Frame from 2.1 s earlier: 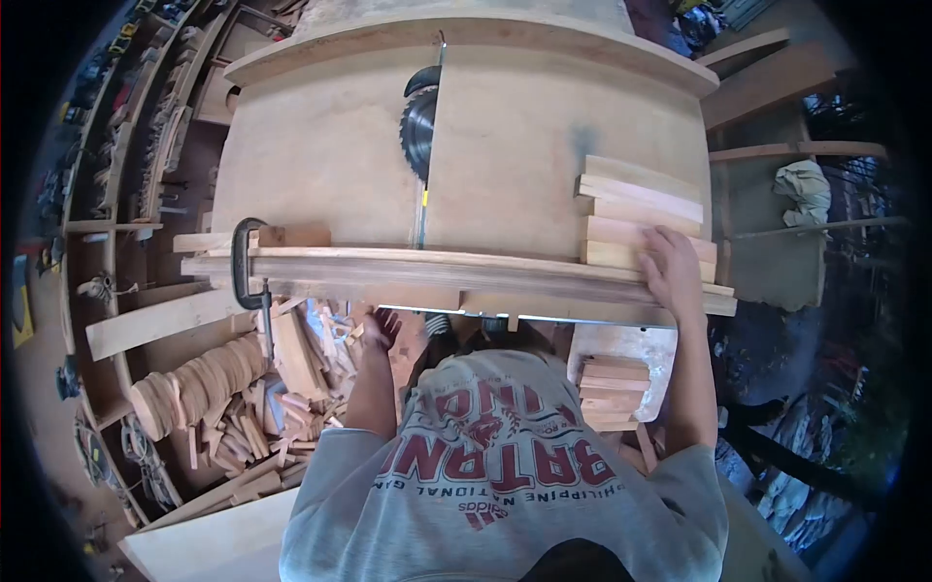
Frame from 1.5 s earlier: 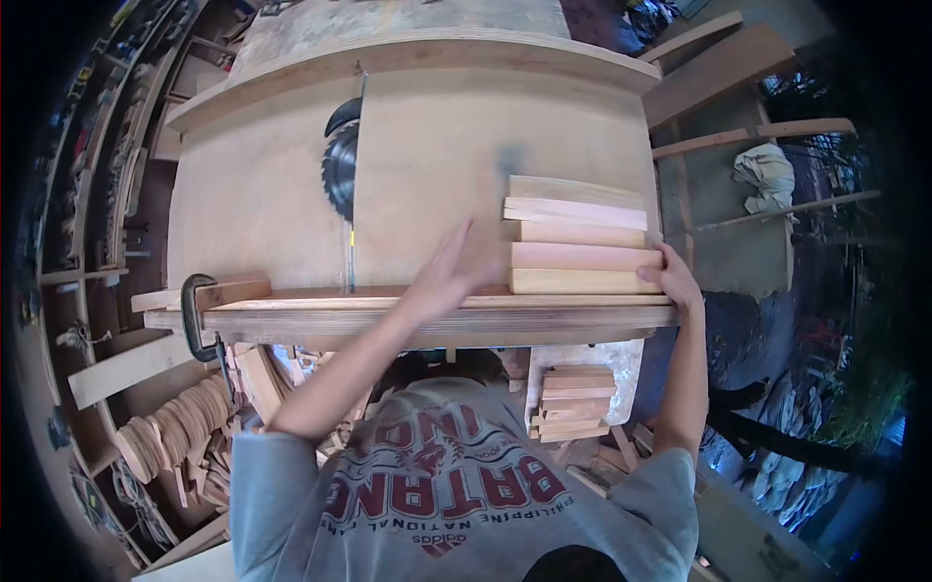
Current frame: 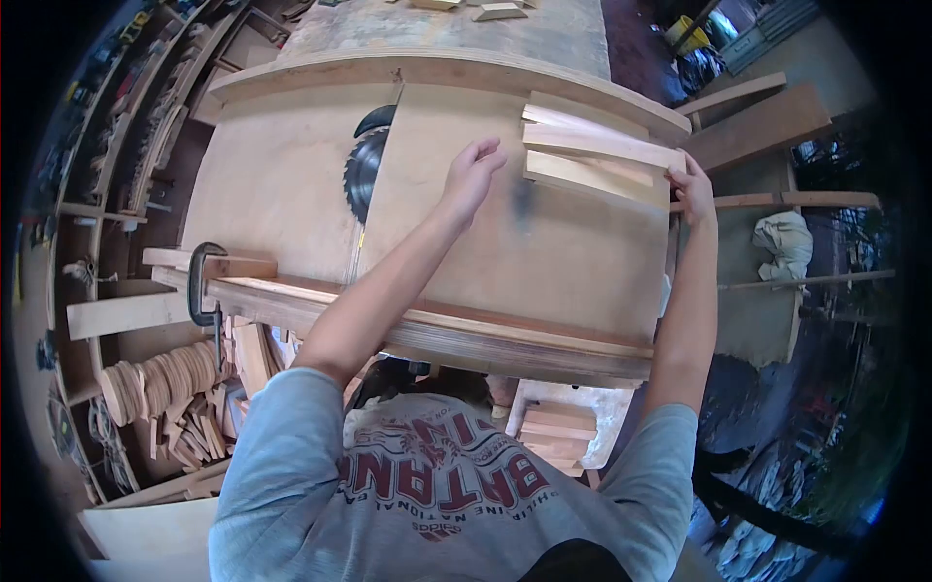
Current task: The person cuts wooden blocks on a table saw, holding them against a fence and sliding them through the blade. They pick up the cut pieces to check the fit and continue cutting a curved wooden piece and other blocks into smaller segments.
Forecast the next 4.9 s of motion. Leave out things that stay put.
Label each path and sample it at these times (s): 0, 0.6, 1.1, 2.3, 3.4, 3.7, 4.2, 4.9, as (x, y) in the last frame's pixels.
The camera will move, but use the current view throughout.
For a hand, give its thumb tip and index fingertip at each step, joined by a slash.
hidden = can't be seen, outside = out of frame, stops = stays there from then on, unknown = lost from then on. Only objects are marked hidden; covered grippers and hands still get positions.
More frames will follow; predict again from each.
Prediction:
pale yellow wooden block: hidden (569, 174) (502, 254) (439, 278) (374, 287) (371, 283) (344, 287) (363, 282)
left hand: (501, 145)/(496, 134) (327, 343)/(339, 345) (327, 307)/(348, 299) (327, 314)/(346, 304) (327, 319)/(343, 308) (318, 321)/(333, 308) (311, 315)/(321, 317) (267, 352)/(266, 343)
right hand: (668, 162)/(672, 145) (600, 195)/(598, 160) (514, 255)/(513, 231) (450, 278)/(446, 260) (385, 281)/(381, 266) (385, 288)/(380, 266) (389, 356)/(371, 288) (401, 339)/(381, 287)

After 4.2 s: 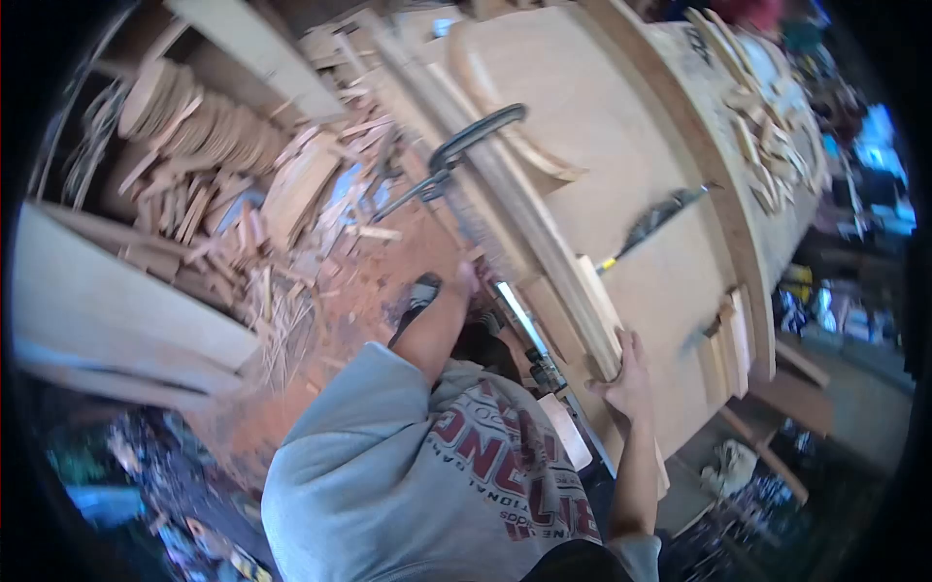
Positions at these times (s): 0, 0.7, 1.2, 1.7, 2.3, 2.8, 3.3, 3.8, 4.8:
plywood crosscut sled with clamped stop: (612, 218) (612, 218) (621, 216) (649, 197) (680, 175) (680, 192) (658, 215) stops
pale yellow wooden block: (600, 303) (607, 307) (608, 300) (647, 270) (675, 248) (652, 275) (608, 315) (597, 312) (614, 305)
left hand: (465, 238)/(476, 252) (465, 266)/(465, 253) (574, 186)/(569, 138) (634, 162)/(634, 122) (664, 147)/(666, 114) (637, 170)/(617, 140) (612, 252)/(613, 242) (616, 253)/(620, 246) (585, 243)/(584, 233)
right hand: (592, 384)/(621, 328) (607, 379)/(625, 333) (612, 375)/(628, 329) (654, 343)/(665, 302) (679, 318)/(686, 282) (650, 343)/(662, 306) (635, 357)/(641, 349) (632, 364)/(632, 354) (650, 372)/(656, 346)

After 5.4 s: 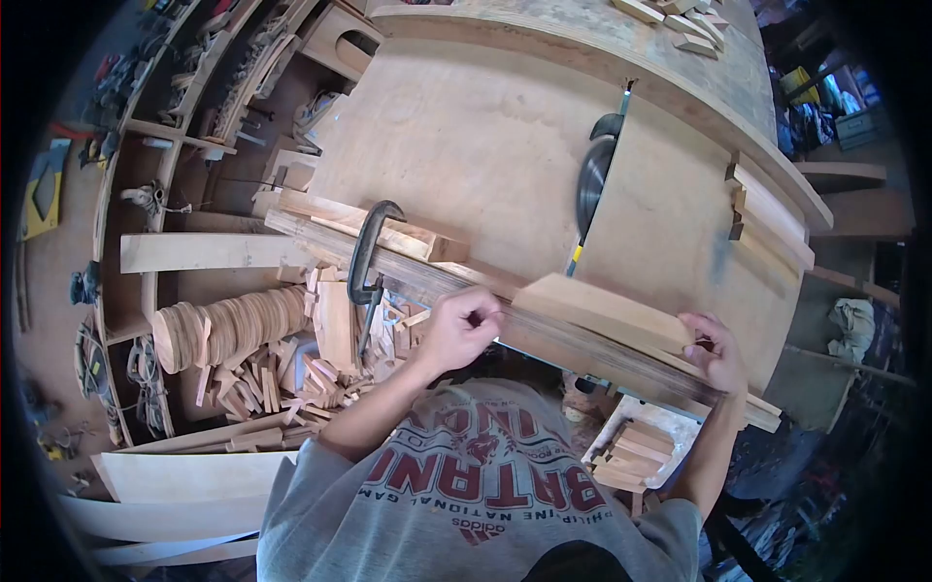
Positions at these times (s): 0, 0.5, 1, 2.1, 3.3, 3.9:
plywood crosscut sled with clamped stop: (561, 189) (561, 189) (561, 189) (561, 189) (568, 149) (588, 106)
pale yellow wooden block: (604, 311) (584, 283) (571, 288) (550, 280) (564, 231) (589, 173)
left hand: (499, 317)/(491, 322) (433, 373)/(425, 373) (444, 364)/(435, 361) (426, 290)/(395, 234) (476, 197)/(454, 157) (513, 128)/(489, 91)
right hand: (685, 355)/(680, 320) (652, 321)/(657, 301) (641, 324)/(644, 315) (607, 364)/(621, 303) (633, 311)/(623, 264) (655, 245)/(644, 205)

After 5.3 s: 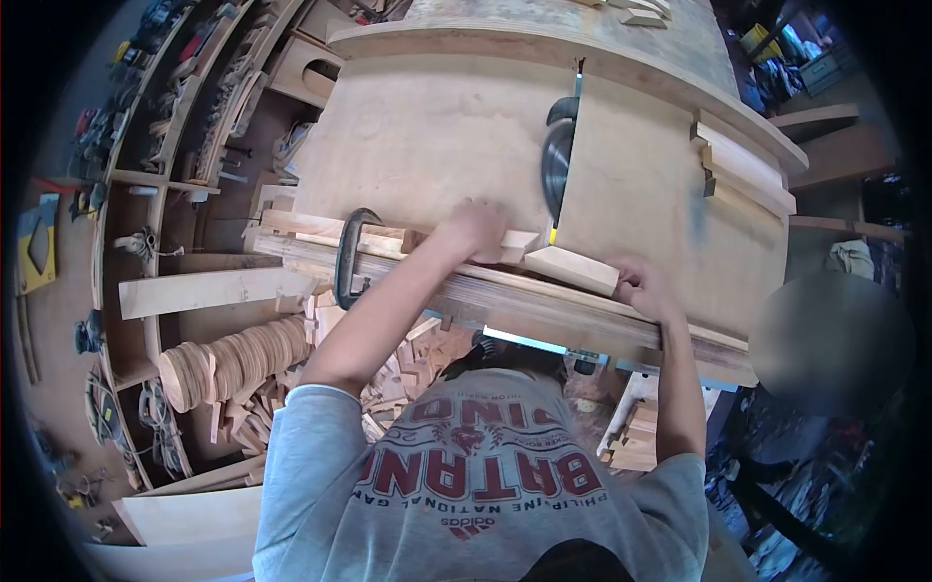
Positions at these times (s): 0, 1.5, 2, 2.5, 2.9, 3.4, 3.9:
pale yellow wooden block: (574, 269) (505, 256) (524, 263) (611, 150) (547, 186) (473, 174) (444, 227)
short bevelled wooden piece: (505, 246) (422, 170) (422, 170) (422, 170) (437, 162) (404, 170) (355, 244)
left hand: (491, 240)/(493, 229) (517, 268)/(489, 229) (510, 272)/(495, 249) (439, 219)/(446, 190) (425, 176)/(422, 155) (405, 162)/(425, 136) (353, 215)/(389, 165)
right hand: (616, 283)/(610, 262) (562, 269)/(527, 245) (566, 272)/(547, 242) (597, 215)/(598, 169) (534, 219)/(533, 189) (455, 238)/(471, 186) (429, 303)/(434, 216)

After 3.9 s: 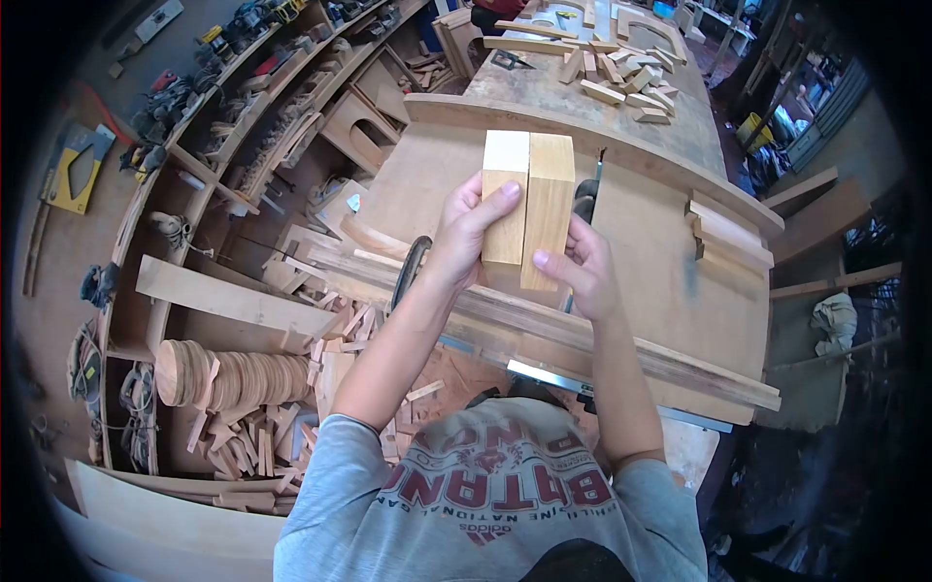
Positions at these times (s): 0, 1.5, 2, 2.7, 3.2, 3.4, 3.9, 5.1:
pale yellow wooden block: (548, 211) (555, 221) (540, 244) (602, 143) hidden hidden hidden hidden
short bevelled wooden piece: (504, 201) (516, 214) (397, 213) hidden hidden hidden hidden hidden
pinkish wooden block: hidden hidden hidden hidden (733, 230) (733, 230) (735, 232) (610, 307)
left hand: (514, 180)/(524, 168) (529, 187)/(539, 186) (404, 199)/(408, 183) (496, 253)/(506, 246) (513, 311)/(514, 301) (512, 295)/(511, 289) (507, 286)/(507, 276) (507, 297)/(510, 289)
right hand: (536, 251)/(535, 210) (546, 255)/(539, 219) (527, 264)/(527, 245) (607, 146)/(598, 143) (718, 217)/(717, 205) (742, 254)/(742, 232) (733, 248)/(733, 224) (642, 328)/(634, 309)

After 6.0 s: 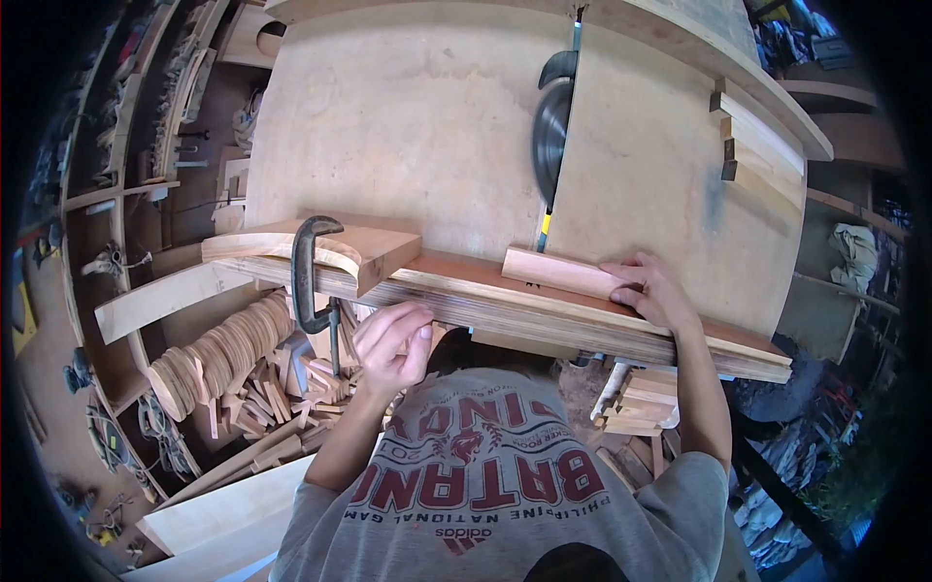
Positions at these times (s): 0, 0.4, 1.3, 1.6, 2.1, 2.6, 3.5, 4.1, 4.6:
plywood crosscut sled with clamped stop: (524, 167) (524, 167) (513, 114) (512, 73) (527, 30) (523, 101) (511, 148) stops
pinkish wooden block: (565, 274) (567, 275) (567, 229) (575, 184) (588, 111) (577, 217) (594, 280) (566, 269) (530, 268)
small wooden wedge offcut: hidden hidden hidden hidden hidden hidden (455, 211) (273, 75) (273, 75)
left hand: (423, 318)/(424, 311) (402, 324)/(363, 304) (400, 241)/(354, 193) (413, 168)/(368, 131) (439, 71)/(391, 39) (402, 203)/(370, 168) (451, 203)/(441, 196) (360, 176)/(359, 190) (333, 260)/(346, 248)
right hand: (616, 294)/(606, 263) (615, 293)/(609, 256) (629, 316)/(607, 245) (643, 276)/(618, 202) (662, 196)/(633, 133) (638, 293)/(617, 229) (667, 310)/(666, 286) (650, 293)/(653, 277) (617, 284)/(606, 262)

